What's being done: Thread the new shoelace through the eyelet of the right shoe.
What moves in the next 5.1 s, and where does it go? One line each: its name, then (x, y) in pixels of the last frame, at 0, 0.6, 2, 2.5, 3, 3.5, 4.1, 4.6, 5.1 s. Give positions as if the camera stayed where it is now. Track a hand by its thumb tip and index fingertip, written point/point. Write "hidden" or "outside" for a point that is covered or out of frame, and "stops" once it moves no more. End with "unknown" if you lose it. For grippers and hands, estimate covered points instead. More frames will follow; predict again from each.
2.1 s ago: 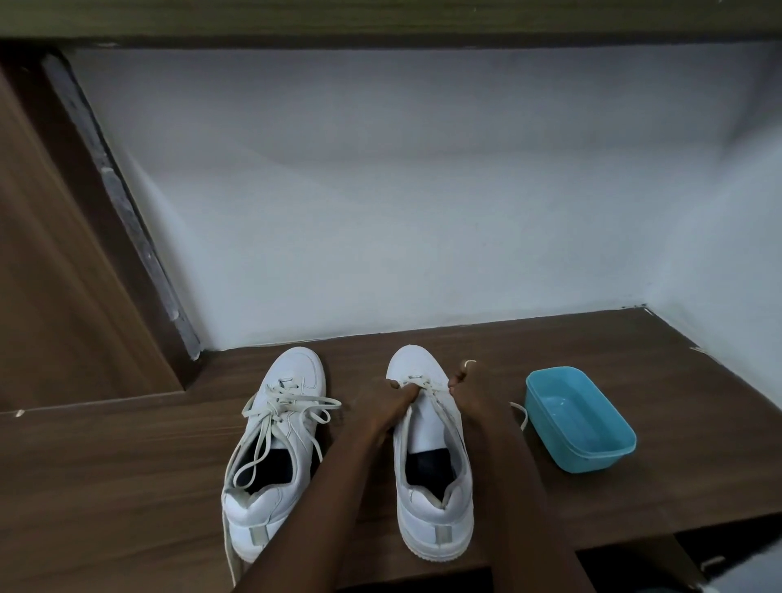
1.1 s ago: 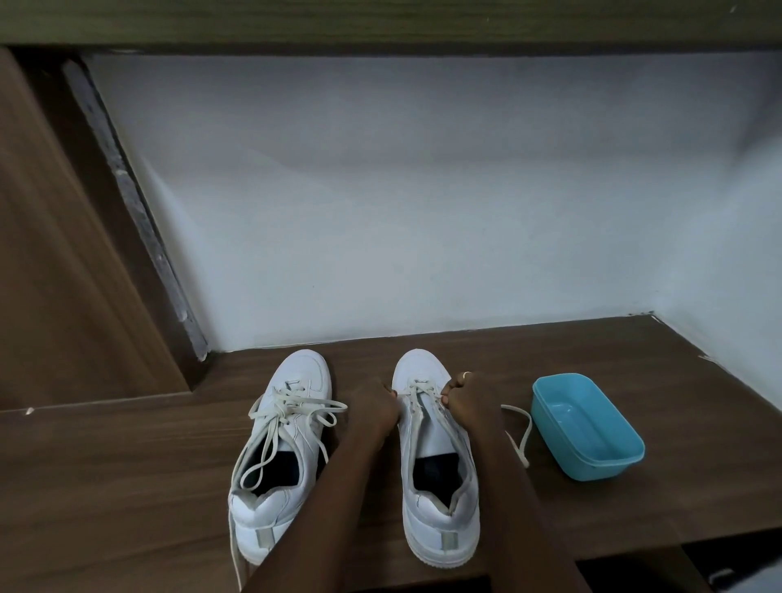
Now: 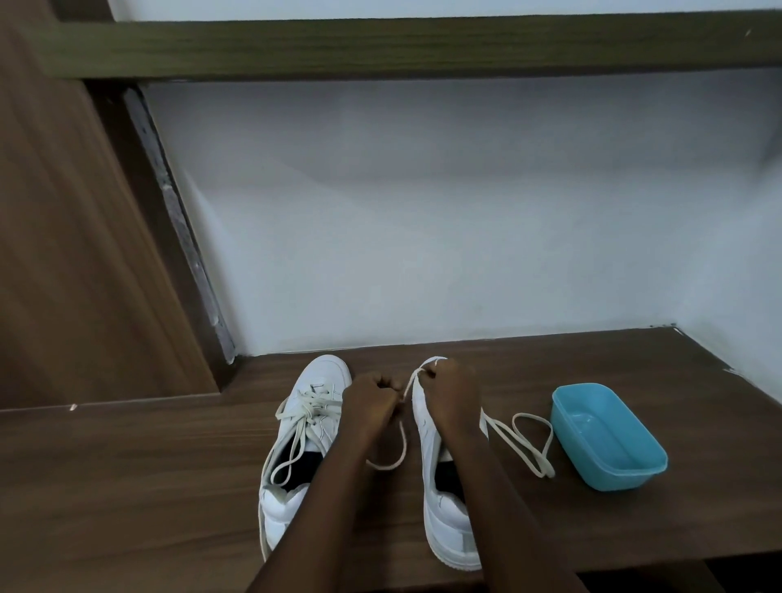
off-white shoelace: (489, 422) (428, 345) (468, 343) (461, 348) (425, 366) (442, 384) (447, 390) (450, 396) (461, 401)
left hand: (390, 401)/(404, 393) (421, 364)/(430, 374) (479, 355)/(472, 363) (438, 360)/(441, 370) (354, 325)/(357, 313) (423, 342)/(438, 325) (446, 368)/(440, 385) (436, 396)/(429, 409) (438, 398)/(431, 409)
right hand: (431, 374)/(435, 388) (432, 329)/(424, 331) (469, 329)/(472, 342) (465, 335)/(470, 330) (512, 335)/(523, 336) (450, 345)/(461, 345) (448, 371)/(452, 370) (448, 412)/(454, 395) (476, 397)/(468, 392)

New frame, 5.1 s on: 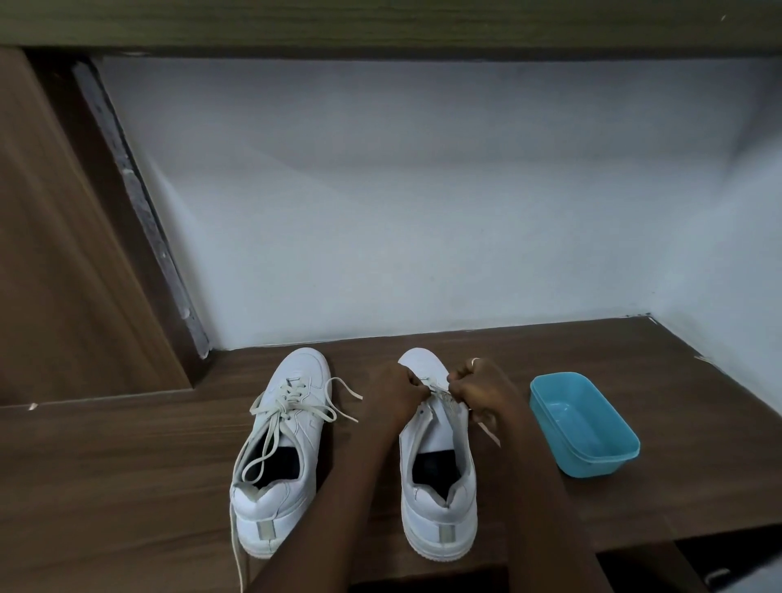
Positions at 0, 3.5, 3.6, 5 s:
left hand: (417, 389)/(409, 401) (416, 371)/(421, 380) (413, 369)/(421, 378) (419, 371)/(425, 375)

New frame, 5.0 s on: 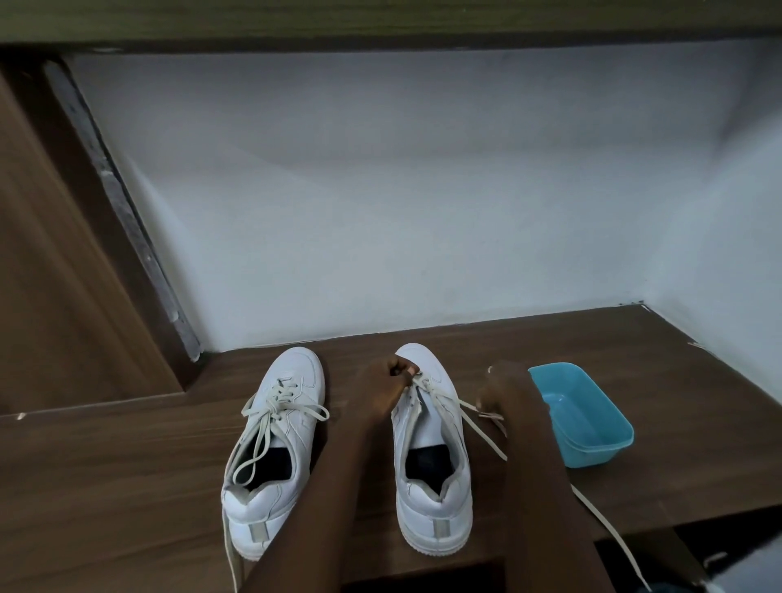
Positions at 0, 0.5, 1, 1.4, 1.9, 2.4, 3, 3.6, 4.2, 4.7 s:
off-white shoelace: hidden hidden (469, 418) (466, 421) (448, 392) (466, 403) (455, 366) (466, 379) (477, 394) (473, 395)
left hand: (411, 366)/(418, 371) (408, 367)/(418, 370) (406, 376)/(416, 376) (404, 378)/(416, 378) (421, 377)/(430, 379) (431, 380)/(441, 377) (451, 367)/(457, 366) (452, 380)/(456, 383) (482, 403)/(472, 405) (481, 407)/(467, 413)

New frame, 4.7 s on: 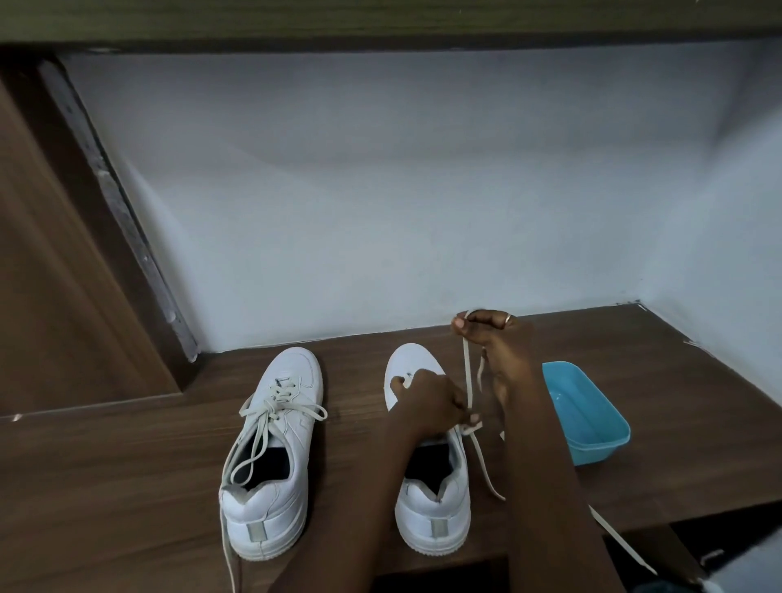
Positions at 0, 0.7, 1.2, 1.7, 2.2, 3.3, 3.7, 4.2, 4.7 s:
off-white shoelace: (470, 394) (480, 403) (478, 408) (466, 419) (466, 428) (456, 416) (453, 412) (449, 412) (433, 398)
left hand: (479, 406)/(465, 412) (477, 426)/(461, 423) (461, 395)/(446, 356) (418, 402)/(410, 417) (399, 402)/(380, 406) (375, 386)/(383, 380) (331, 354)/(340, 341) (400, 399)/(396, 407) (301, 356)/(311, 359)
right hand: (449, 324)/(460, 320) (463, 315)/(475, 308) (488, 306)/(491, 293) (446, 344)/(442, 343) (425, 394)/(420, 395) (439, 380)/(424, 386) (469, 381)/(451, 382) (462, 390)/(448, 397) (464, 386)/(453, 390)

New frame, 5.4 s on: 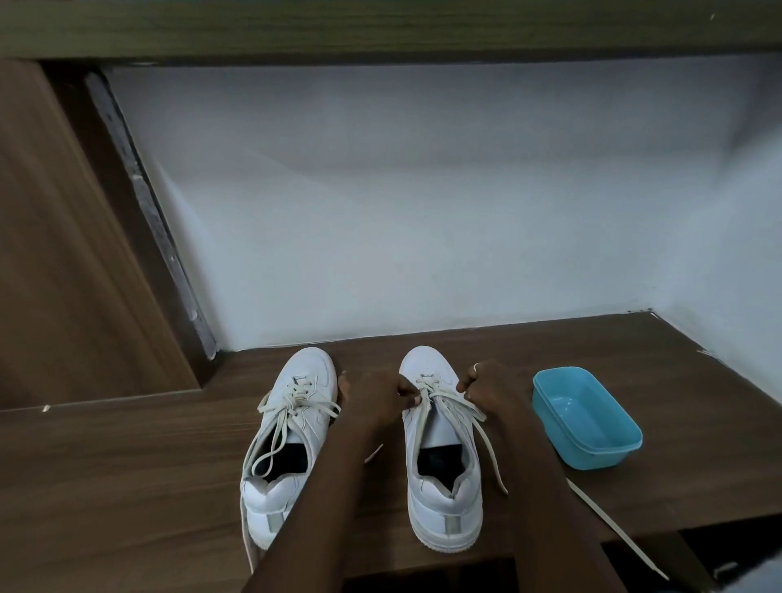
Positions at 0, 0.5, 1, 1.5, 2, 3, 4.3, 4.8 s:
off-white shoelace: (450, 400) (432, 394) (433, 392) (430, 392) (430, 393) (445, 393) (467, 395) (488, 390)
left hand: (420, 390)/(420, 389) (307, 366)/(298, 371) (415, 396)/(409, 406) (388, 377)/(378, 394) (382, 394)/(380, 409) (423, 380)/(433, 378) (469, 369)/(468, 386) (471, 403)/(478, 410)
right hand: (480, 390)/(462, 391) (482, 391)/(466, 394) (468, 391)/(452, 395) (459, 393)/(454, 398) (462, 394)/(461, 399) (450, 389)/(457, 378) (468, 366)/(461, 386) (498, 337)/(513, 339)

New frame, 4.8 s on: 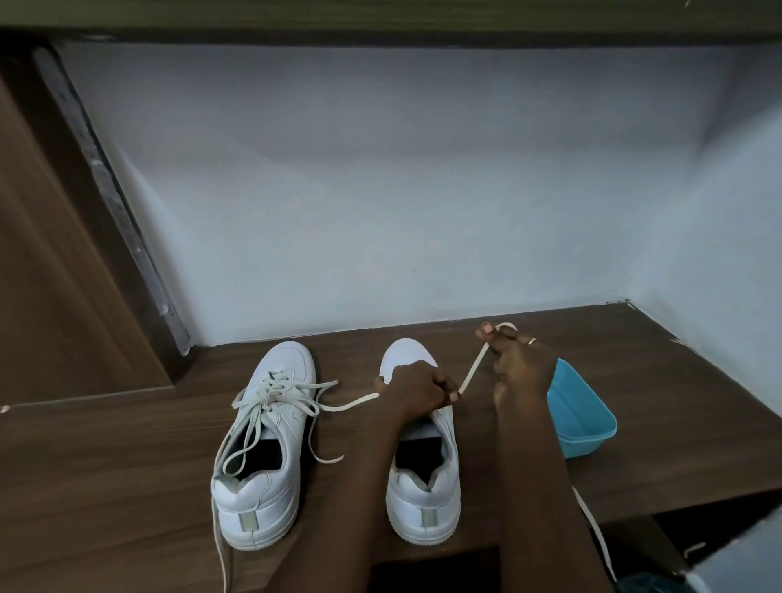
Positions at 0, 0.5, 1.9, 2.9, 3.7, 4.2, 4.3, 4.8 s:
off-white shoelace: (467, 381) (462, 377) (458, 383) (471, 394) (455, 415) (400, 392) stops
left hand: (450, 395)/(457, 402) (471, 359)/(464, 372) (463, 367)/(459, 380) (477, 406)/(469, 407) (403, 394)/(387, 411) (383, 402)/(375, 414) (387, 405)/(375, 412) (394, 401)/(375, 408)
right hand: (477, 328)/(491, 330) (449, 326)/(460, 326) (437, 326)/(444, 323) (463, 306)/(466, 298) (423, 351)/(418, 351) (415, 390)/(406, 398) stops

